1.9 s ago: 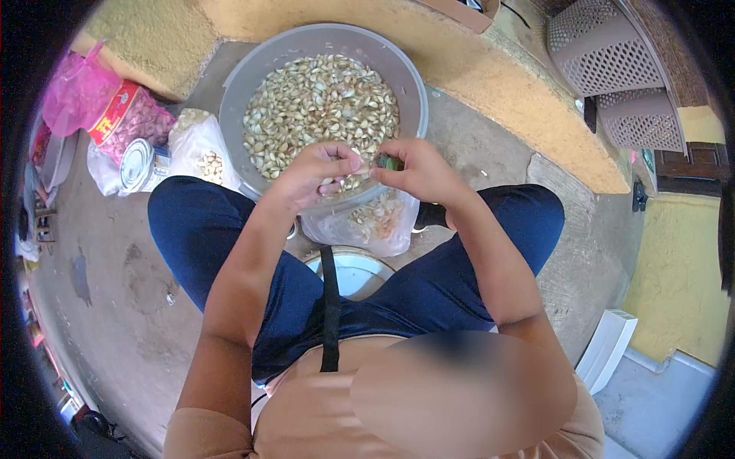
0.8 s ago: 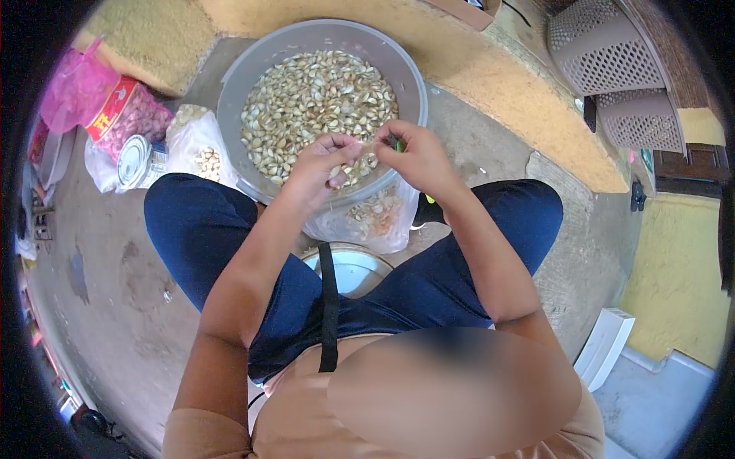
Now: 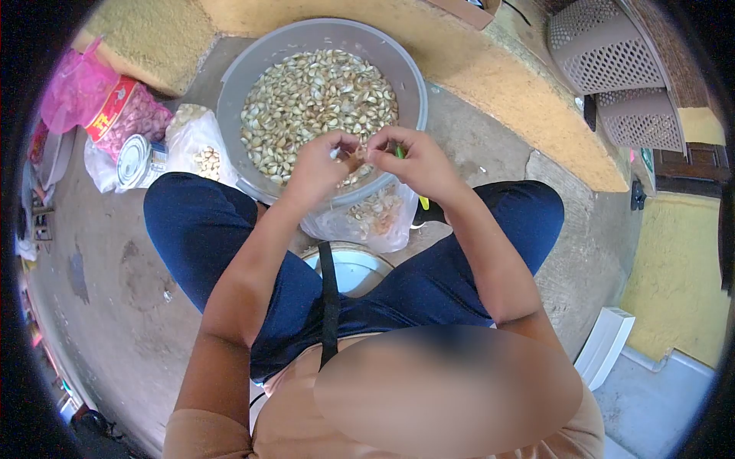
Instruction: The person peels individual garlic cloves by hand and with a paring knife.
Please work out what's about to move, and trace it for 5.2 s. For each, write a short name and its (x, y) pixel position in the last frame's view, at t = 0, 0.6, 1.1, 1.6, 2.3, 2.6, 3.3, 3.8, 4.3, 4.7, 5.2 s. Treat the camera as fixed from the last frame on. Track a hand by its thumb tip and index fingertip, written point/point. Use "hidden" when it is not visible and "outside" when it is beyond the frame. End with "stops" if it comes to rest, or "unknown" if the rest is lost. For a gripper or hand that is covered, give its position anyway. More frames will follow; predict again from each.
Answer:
paring knife with yellow-green handle: (401, 153) (396, 178) (389, 145) (381, 145) (386, 138) (388, 139) (406, 140) (398, 149) (397, 144) (394, 145) (407, 135)
garlic clove: (354, 153) (351, 133) (362, 142) (361, 140) (359, 134) (362, 137) (361, 138) (363, 142) (368, 156) (370, 143) (365, 135)
left hand: (362, 158)/(356, 148) (342, 135)/(347, 128) (354, 144)/(355, 138) (353, 142)/(353, 140) (347, 137)/(349, 132) (350, 138)/(359, 135) (352, 141)/(355, 134) (357, 145)/(358, 135) (359, 153)/(365, 147) (365, 144)/(369, 138) (352, 137)/(359, 134)
right hand: (371, 158)/(373, 156) (391, 189)/(401, 184) (371, 150)/(383, 140) (372, 149)/(385, 146) (372, 144)/(383, 139) (374, 146)/(385, 143) (379, 144)/(382, 135) (380, 149)/(384, 138) (375, 151)/(380, 146) (376, 148)/(383, 136) (387, 136)/(392, 134)

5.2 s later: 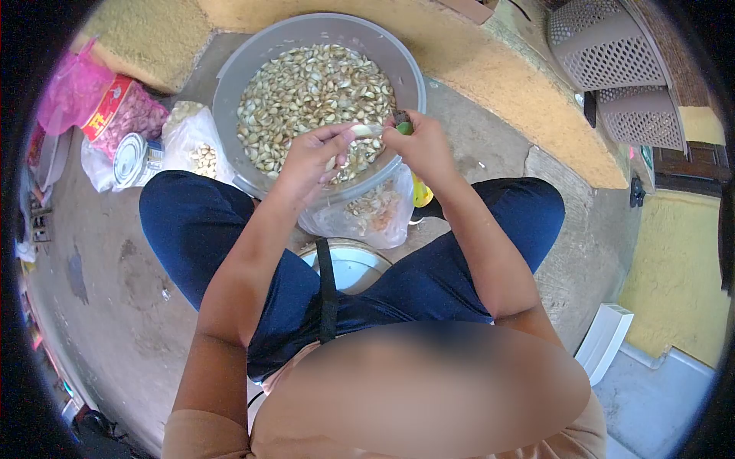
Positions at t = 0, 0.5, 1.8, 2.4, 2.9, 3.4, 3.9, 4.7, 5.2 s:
paring knife with yellow-green handle: (405, 131) (409, 153) (383, 143) (396, 140) (396, 158) (390, 189) (406, 190) (400, 179) (406, 176)
garlic clove: (362, 131) (355, 127) (357, 133) (353, 130) (349, 131) (355, 140) (359, 151) (368, 132) (379, 122)
left hand: (349, 133)/(356, 130) (343, 129)/(352, 125) (348, 138)/(352, 136) (340, 131)/(346, 131) (337, 127)/(345, 134) (345, 132)/(352, 144) (358, 148)/(356, 155) stops
right hand: (385, 131)/(390, 130) (373, 132)/(384, 128) (363, 145)/(371, 141) (376, 143)/(376, 139) (386, 170)/(386, 167) (393, 205)/(390, 193) (363, 158)/(362, 151) (369, 135)/(365, 127) (384, 123)/(375, 119)

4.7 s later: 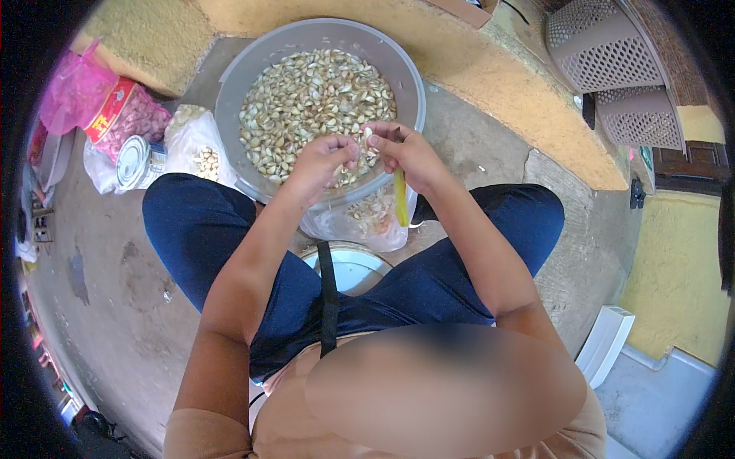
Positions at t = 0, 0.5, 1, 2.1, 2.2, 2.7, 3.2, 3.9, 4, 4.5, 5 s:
paring knife with yellow-green handle: (400, 181) (405, 179) (455, 149) (451, 148) (452, 147) (454, 146) (387, 147) (297, 156) (331, 154) (389, 199) (377, 189)
garlic clove: (367, 135) (379, 126) (437, 91) (423, 96) (424, 95) (426, 91) hidden hidden hidden hidden hidden
garlic clove: hidden hidden hidden hidden hidden hidden (315, 175) (309, 175) (308, 167) (342, 168) (344, 190)
left hand: (356, 148)/(358, 151) (356, 152)/(356, 156) (372, 209)/(374, 206) (371, 211)/(374, 198) (364, 209)/(367, 194) (344, 181)/(347, 175) (313, 155)/(316, 151) (305, 160)/(308, 161) (304, 158)/(307, 158) (340, 175)/(348, 156) (348, 199)/(343, 162)
right hand: (369, 138)/(365, 131) (383, 127)/(375, 123) (442, 94)/(436, 90) (425, 101)/(423, 98) (425, 100)/(424, 98) (428, 98)/(427, 96) (400, 178)/(406, 179) (236, 136)/(243, 126) (268, 129)/(271, 115) (349, 178)/(351, 162) (354, 193)/(356, 182)

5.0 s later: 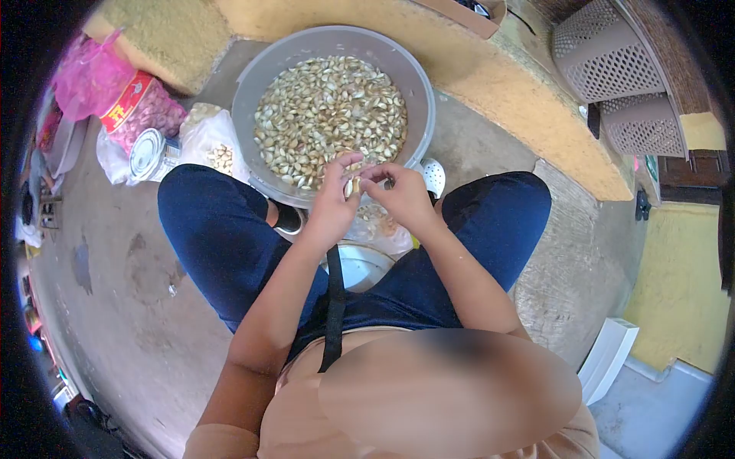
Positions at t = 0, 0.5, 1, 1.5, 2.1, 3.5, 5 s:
paring knife with yellow-green handle: (388, 184) (387, 183) (390, 175) (394, 172) (390, 173) (405, 206) (405, 197)
garlic clove: (357, 184) (359, 181) (362, 173) (355, 159) (363, 162) (368, 167) (349, 164)
left hand: (360, 192)/(357, 157) (359, 194)/(360, 155) (354, 168)/(361, 166) (346, 157)/(356, 157) (352, 161)/(360, 154) (361, 162)/(371, 169) (340, 153)/(352, 167)
right hand: (367, 186)/(368, 177) (369, 179)/(372, 174) (373, 169)/(375, 165) (379, 171)/(382, 167) (369, 175)/(375, 174) (390, 166)/(393, 178) (357, 168)/(354, 159)

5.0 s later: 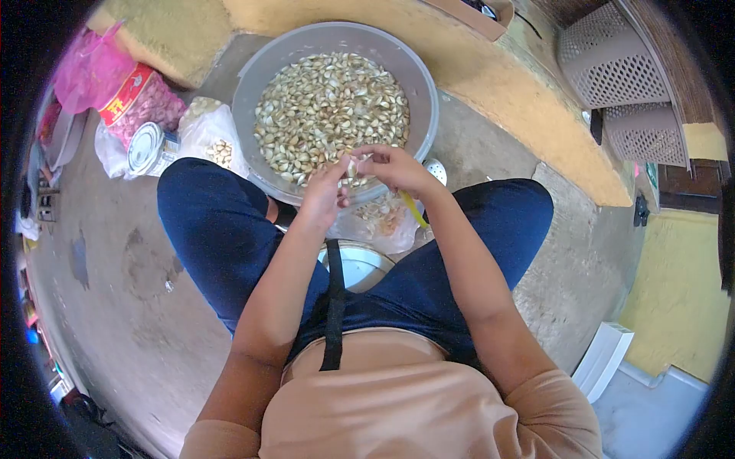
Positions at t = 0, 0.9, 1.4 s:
paring knife with yellow-green handle: (408, 201) (339, 153) (390, 152)
left hand: (342, 154)/(354, 168) (367, 191)/(372, 193) (358, 166)/(364, 167)
right hand: (360, 170)/(356, 160) (283, 139)/(293, 140) (347, 108)/(355, 119)

